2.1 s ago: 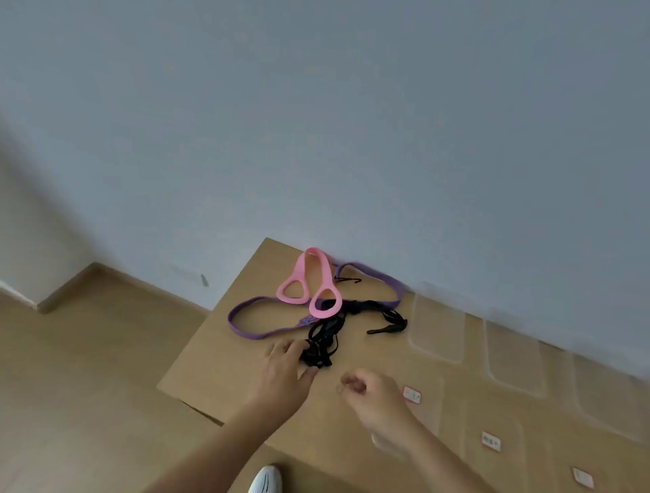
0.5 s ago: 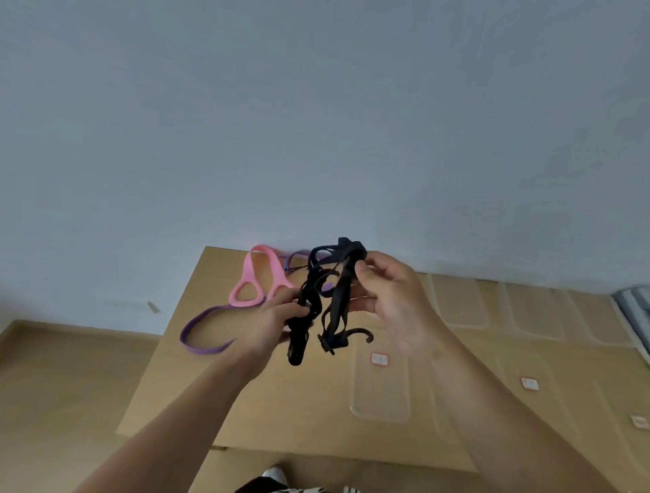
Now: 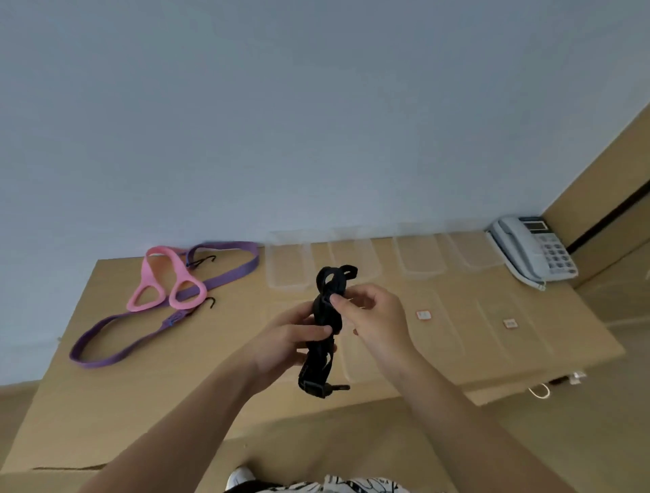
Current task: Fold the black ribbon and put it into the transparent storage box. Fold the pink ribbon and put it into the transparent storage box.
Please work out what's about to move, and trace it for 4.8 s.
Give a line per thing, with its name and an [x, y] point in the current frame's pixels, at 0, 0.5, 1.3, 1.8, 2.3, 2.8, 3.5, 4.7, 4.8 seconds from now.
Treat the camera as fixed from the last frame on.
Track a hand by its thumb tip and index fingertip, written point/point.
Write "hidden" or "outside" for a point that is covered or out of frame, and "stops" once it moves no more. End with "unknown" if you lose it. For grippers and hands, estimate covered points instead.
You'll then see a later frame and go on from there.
black strap with buckles: [324, 330] [412, 369] [424, 305] [409, 316] [394, 314] [393, 310] [425, 312] [435, 314] [435, 314]
left hand: [330, 333]/[339, 308] [421, 366]/[426, 360] [417, 308]/[423, 308] [388, 303]/[387, 295] [354, 354]/[351, 338] [368, 349]/[364, 322] [389, 341]/[379, 323] [185, 357]/[174, 344] [161, 358]/[153, 345]
right hand: [333, 295]/[341, 294] [442, 359]/[438, 347] [424, 317]/[434, 288] [418, 318]/[424, 297] [395, 332]/[406, 306] [404, 327]/[406, 319] [432, 321]/[441, 313] [255, 342]/[257, 315] [230, 343]/[233, 318]

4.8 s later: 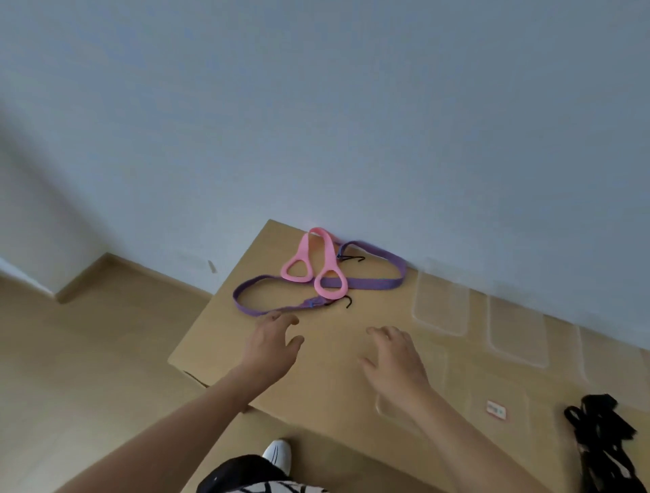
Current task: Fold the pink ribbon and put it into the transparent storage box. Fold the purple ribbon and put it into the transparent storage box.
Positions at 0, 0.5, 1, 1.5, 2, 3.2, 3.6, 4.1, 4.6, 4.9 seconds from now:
pink band with loop handles: [319, 260] [317, 260] [334, 250] [410, 260] [415, 319] [399, 352] [407, 351] [412, 364] stops
purple strap with hooks: [323, 282] [323, 282] [323, 282] [323, 282] [323, 282] [323, 282] [323, 282] [323, 282] [317, 285] [311, 300]
left hand: [300, 336]/[296, 320] [287, 311]/[288, 302] [335, 268]/[337, 249] [382, 277]/[378, 298] [416, 300]/[430, 316] [398, 336]/[391, 337] [384, 341]/[382, 332] [314, 312]/[318, 298] [291, 305]/[291, 309] [283, 282]/[287, 288]
right hand: [361, 355]/[368, 330] [330, 301]/[324, 282] [349, 232]/[338, 231] [536, 203]/[519, 199] [450, 373]/[441, 357] [416, 391]/[418, 360] [419, 388]/[423, 357] [362, 340]/[371, 320] [359, 310]/[359, 280] [330, 305]/[329, 298]

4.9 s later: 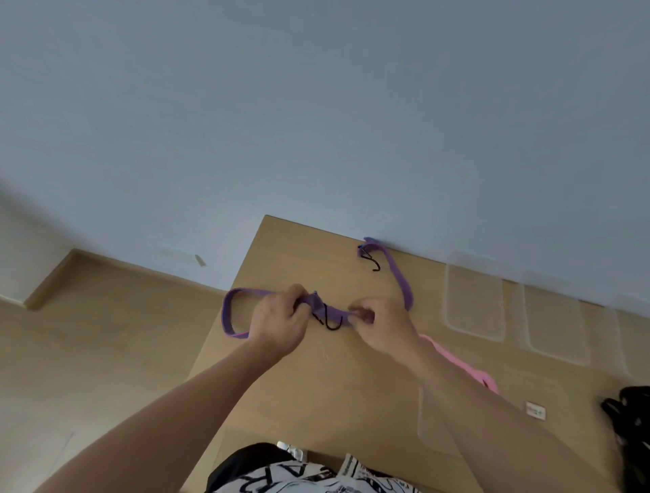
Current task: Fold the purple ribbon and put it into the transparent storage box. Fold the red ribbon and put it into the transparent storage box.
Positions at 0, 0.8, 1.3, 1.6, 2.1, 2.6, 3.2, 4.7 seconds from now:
purple strap with hooks: [330, 313] [349, 306] [520, 354] outside outside outside outside outside
left hand: [300, 306]/[305, 309] [355, 274]/[358, 286] [508, 291]/[519, 279] outside outside outside outside outside
right hand: [353, 318]/[349, 308] [367, 306]/[345, 289] [438, 404]/[440, 377] outside outside outside outside outside

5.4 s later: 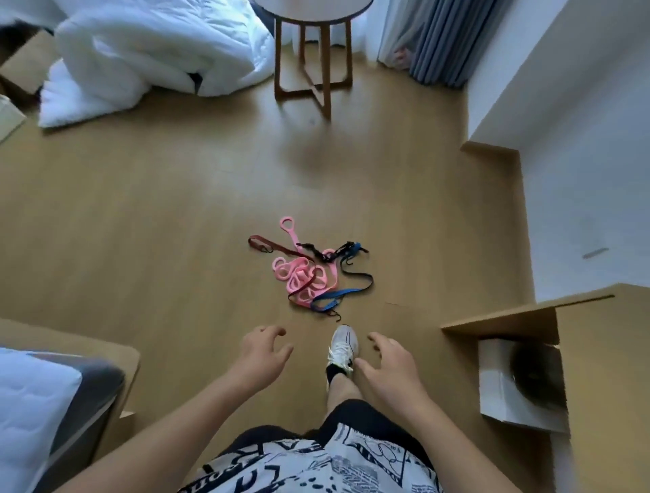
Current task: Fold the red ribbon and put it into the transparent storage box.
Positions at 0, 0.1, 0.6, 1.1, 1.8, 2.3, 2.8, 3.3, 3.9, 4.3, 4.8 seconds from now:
red striped strap with hooks: [303, 257] [303, 257] [303, 257] [303, 257] [295, 255] [300, 212] [374, 124] [594, 156] outside outside hidden
left hand: [291, 342]/[285, 332] [288, 326]/[280, 318] [298, 274]/[293, 274] [285, 288]/[282, 287] [288, 289]/[288, 277] [298, 216]/[309, 204] [358, 155]/[385, 133] [575, 143]/[573, 156] outside outside outside
right hand: [358, 359]/[364, 336] [356, 337]/[362, 319] [336, 285]/[340, 281] [297, 295]/[301, 297] [290, 289]/[290, 288] [305, 210]/[300, 210] [382, 96]/[375, 109] [591, 211]/[580, 209] outside outside unknown

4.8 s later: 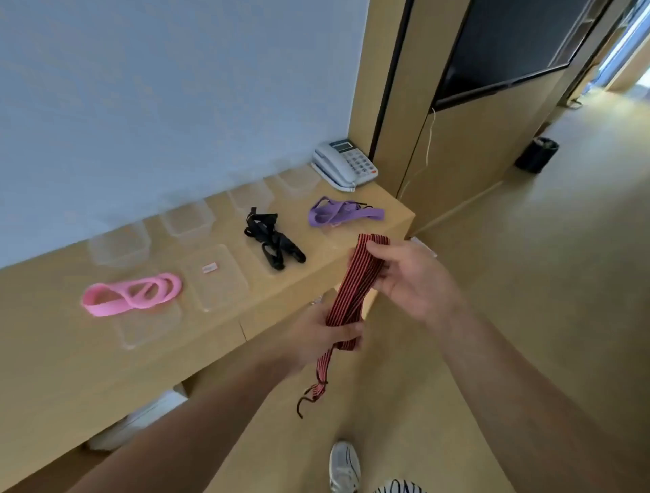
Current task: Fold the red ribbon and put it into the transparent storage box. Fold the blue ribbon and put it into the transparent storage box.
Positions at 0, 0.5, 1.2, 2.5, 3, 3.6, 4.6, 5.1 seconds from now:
red striped strap with hooks: [353, 295] [395, 227] [360, 187] [334, 216] stops
left hand: [364, 330]/[359, 322] [416, 213]/[410, 222] [364, 191]/[364, 190] [326, 273]/[304, 275] outside outside outside outside
right hand: [366, 247]/[356, 246] [394, 281]/[400, 280] [371, 186]/[370, 175] [339, 264]/[320, 259] [291, 488]/[266, 491] outside outside outside

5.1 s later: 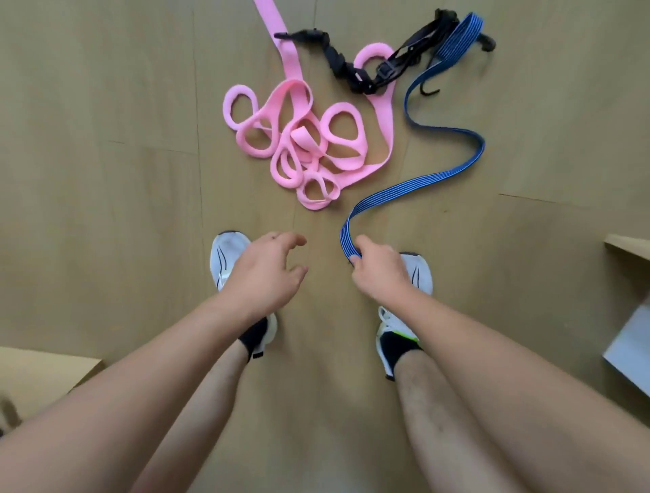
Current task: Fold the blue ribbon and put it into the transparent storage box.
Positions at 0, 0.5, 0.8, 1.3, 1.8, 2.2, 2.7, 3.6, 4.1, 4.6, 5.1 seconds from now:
blue striped strap with hooks: [447, 171] hidden hidden hidden hidden hidden hidden hidden hidden outside outside

